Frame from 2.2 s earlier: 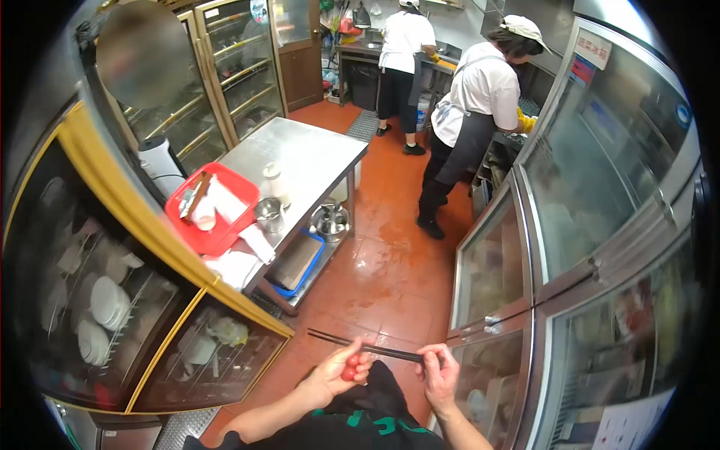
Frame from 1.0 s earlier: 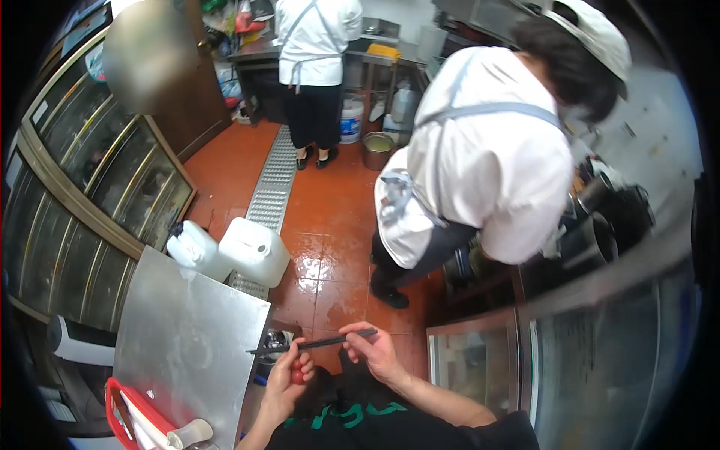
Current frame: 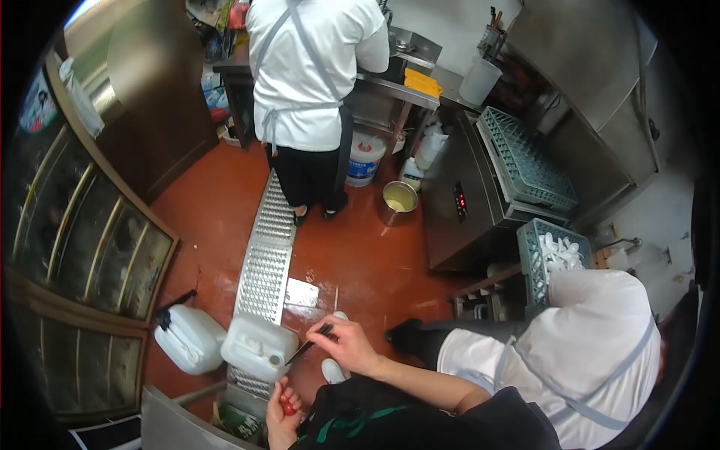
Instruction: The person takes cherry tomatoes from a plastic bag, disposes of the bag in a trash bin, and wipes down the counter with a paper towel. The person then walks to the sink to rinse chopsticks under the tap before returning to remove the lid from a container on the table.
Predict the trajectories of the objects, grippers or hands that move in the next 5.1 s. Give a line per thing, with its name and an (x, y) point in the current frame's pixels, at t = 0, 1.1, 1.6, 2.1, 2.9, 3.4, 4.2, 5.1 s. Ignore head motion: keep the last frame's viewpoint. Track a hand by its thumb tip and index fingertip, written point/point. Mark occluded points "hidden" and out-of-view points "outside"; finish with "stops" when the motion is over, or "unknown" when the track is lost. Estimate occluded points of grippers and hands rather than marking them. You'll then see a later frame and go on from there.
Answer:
pair of black chopsticks: (306, 346) (207, 114) (203, 77) (229, 48) (289, 35) (286, 28) (289, 32) (297, 33)
red cherry tomatoes: (288, 406) (163, 165) (191, 92) (228, 51) hidden hidden (273, 33) (279, 34)
left hand: (275, 383)/(284, 381) (164, 156)/(167, 159) (190, 86)/(198, 87) (234, 49)/(234, 51) (280, 39)/(276, 42) (272, 34)/(270, 38) (279, 32)/(277, 34) (287, 32)/(288, 34)
right hand: (312, 337)/(313, 331) (208, 112)/(210, 113) (207, 69)/(207, 69) (246, 56)/(243, 58) (295, 27)/(297, 32) (305, 22)/(298, 22) (308, 29)/(305, 29) (302, 32)/(300, 34)

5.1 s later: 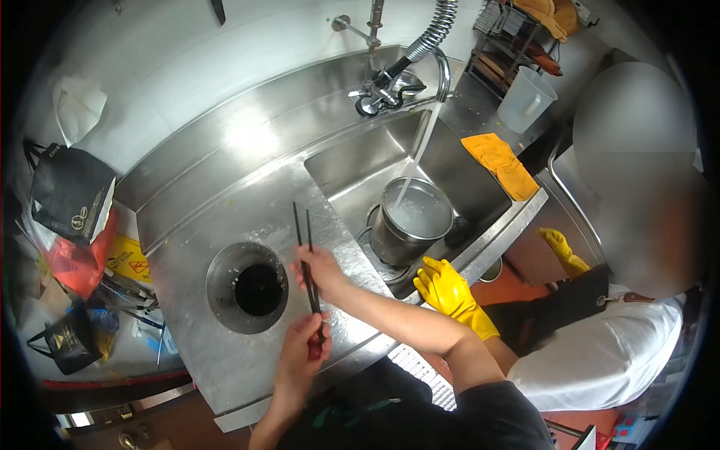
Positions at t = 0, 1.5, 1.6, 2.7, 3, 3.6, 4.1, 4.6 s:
pair of black chopsticks: (309, 276) (404, 167) (400, 174) (378, 190) (347, 310) outside outside (590, 449)
red cherry tomatoes: (315, 346) (383, 220) (380, 227) (362, 237) (358, 344) outside outside (574, 436)
curved chrome faucet spout: (443, 70) (430, 65) (428, 61) (427, 63) (456, 83) hidden hidden hidden
left hand: (313, 316)/(323, 317) (396, 190)/(403, 196) (392, 195)/(398, 201) (372, 207)/(379, 211) (367, 315)/(367, 322) outside outside (587, 439)/(584, 439)
right hand: (302, 248)/(295, 253) (426, 81)/(428, 85) (425, 73)/(426, 80) (422, 77)/(426, 79) (360, 235)/(373, 222) outside outside outside

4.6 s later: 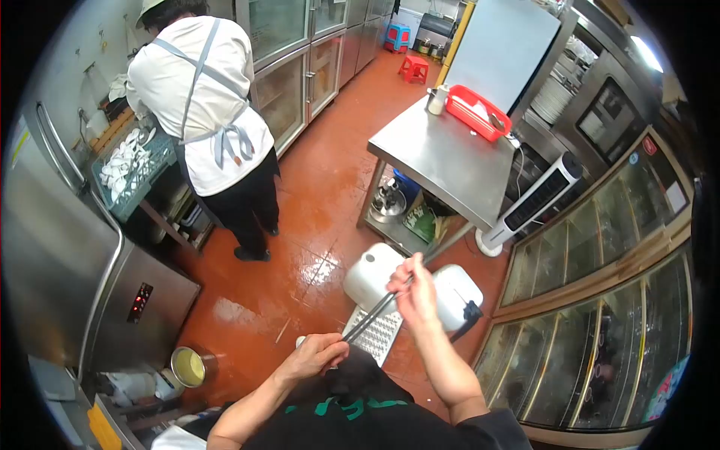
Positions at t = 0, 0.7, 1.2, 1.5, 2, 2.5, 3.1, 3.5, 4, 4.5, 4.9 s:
pair of black chopsticks: (388, 299) (294, 152) (344, 80) (395, 52) (412, 66) (434, 72) (464, 66) (479, 64) (469, 83) (524, 112) (513, 107)
red cherry tomatoes: (350, 329) (285, 170) (337, 81) (347, 47) (383, 24) (405, 23) (454, 18) (478, 44) (501, 76) (518, 102) (530, 122)
left hand: (347, 344)/(344, 358) (291, 161)/(292, 164) (342, 76)/(345, 81) (352, 45)/(355, 48) (384, 22)/(386, 27) (405, 21)/(407, 24) (452, 15)/(455, 18) (473, 24)/(476, 25) (504, 78)/(503, 78) (513, 102)/(512, 100) (532, 125)/(532, 126)
right hand: (421, 251)/(410, 269) (392, 183)/(394, 187) (352, 80)/(352, 80) (399, 50)/(391, 52) (414, 63)/(412, 68) (432, 70)/(436, 73) (439, 85)/(441, 90) (480, 63)/(479, 66) (475, 85)/(470, 87) (527, 110)/(524, 114) (516, 107)/(512, 108)

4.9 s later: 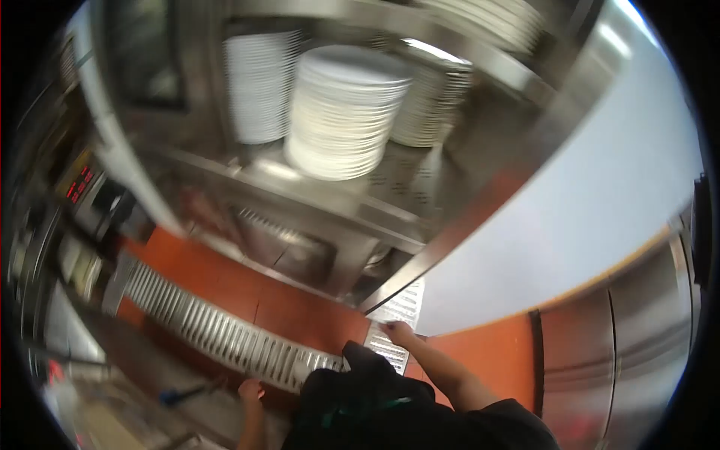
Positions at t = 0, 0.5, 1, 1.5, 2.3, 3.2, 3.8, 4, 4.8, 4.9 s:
pair of black chopsticks: (385, 325) (467, 401) (485, 419) (531, 385) (560, 338) (547, 249) (530, 212) (520, 206) (527, 213) (526, 215)
red cherry tomatoes: (260, 393) (367, 383) (468, 354) hidden hidden hidden hidden hidden hidden hidden
left hand: (255, 380)/(255, 379) (311, 354)/(313, 360) (478, 344)/(472, 350) (524, 331)/(515, 327) (534, 293)/(532, 295) (512, 250)/(511, 254) (512, 245)/(516, 249) (518, 227)/(519, 232) (517, 240)/(516, 245) (521, 236)/(520, 241)
right hand: (379, 325)/(385, 328) (475, 390)/(469, 397) (494, 414)/(485, 417) (539, 382)/(530, 386) (565, 333)/(560, 338) (546, 244)/(545, 249) (530, 211)/(529, 213) (521, 207)/(520, 209) (524, 210)/(525, 213) (523, 212)/(524, 215)

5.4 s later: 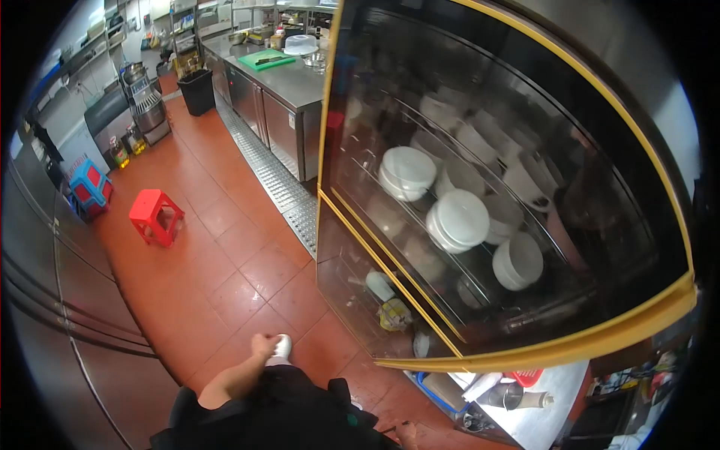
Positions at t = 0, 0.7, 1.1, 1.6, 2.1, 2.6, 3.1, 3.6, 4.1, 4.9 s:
pair of black chopsticks: (390, 430) (293, 271) (258, 163) (274, 77) (309, 63) (332, 68) (343, 67) (323, 55) stops
left hand: (280, 336)/(275, 340) (186, 269)/(185, 274) (176, 227)/(176, 231) (177, 175)/(177, 177) (196, 117)/(196, 120) (198, 118)/(199, 119) (208, 101)/(208, 104) (206, 104)/(208, 107) (186, 111)/(188, 113) (168, 106)/(170, 106)
right hand: (397, 419)/(401, 422) (275, 244)/(281, 249) (250, 134)/(250, 139) (254, 59)/(254, 58) (294, 48)/(294, 48) (311, 54)/(312, 54) (318, 55)/(322, 53) (298, 47)/(298, 40) (207, 42)/(204, 44) (179, 37)/(180, 36)

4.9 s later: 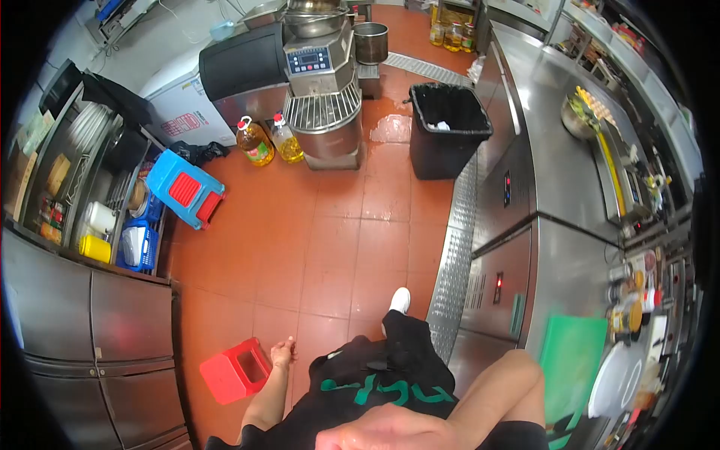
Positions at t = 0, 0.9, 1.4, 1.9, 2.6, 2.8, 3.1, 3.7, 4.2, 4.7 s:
green cutting board: (571, 377) (571, 377) (571, 377) (571, 377) (571, 377) (571, 377) (571, 377) (571, 377) (557, 387) (542, 418)
left hand: (290, 336)/(293, 345) (340, 118)/(337, 123) (345, 125)/(341, 128) (432, 18)/(431, 23) outside (524, 62)/(514, 73) (463, 164)/(472, 176) (558, 258)/(560, 266) (591, 325)/(586, 320) (585, 378)/(583, 365)
right hand: (345, 435)/outside outside (471, 62)/(465, 64) (497, 108)/(493, 114) (395, 193)/(388, 193) (369, 211)/(366, 209) (346, 241)/(335, 248) (502, 307)/(496, 321) (534, 449)/outside outside

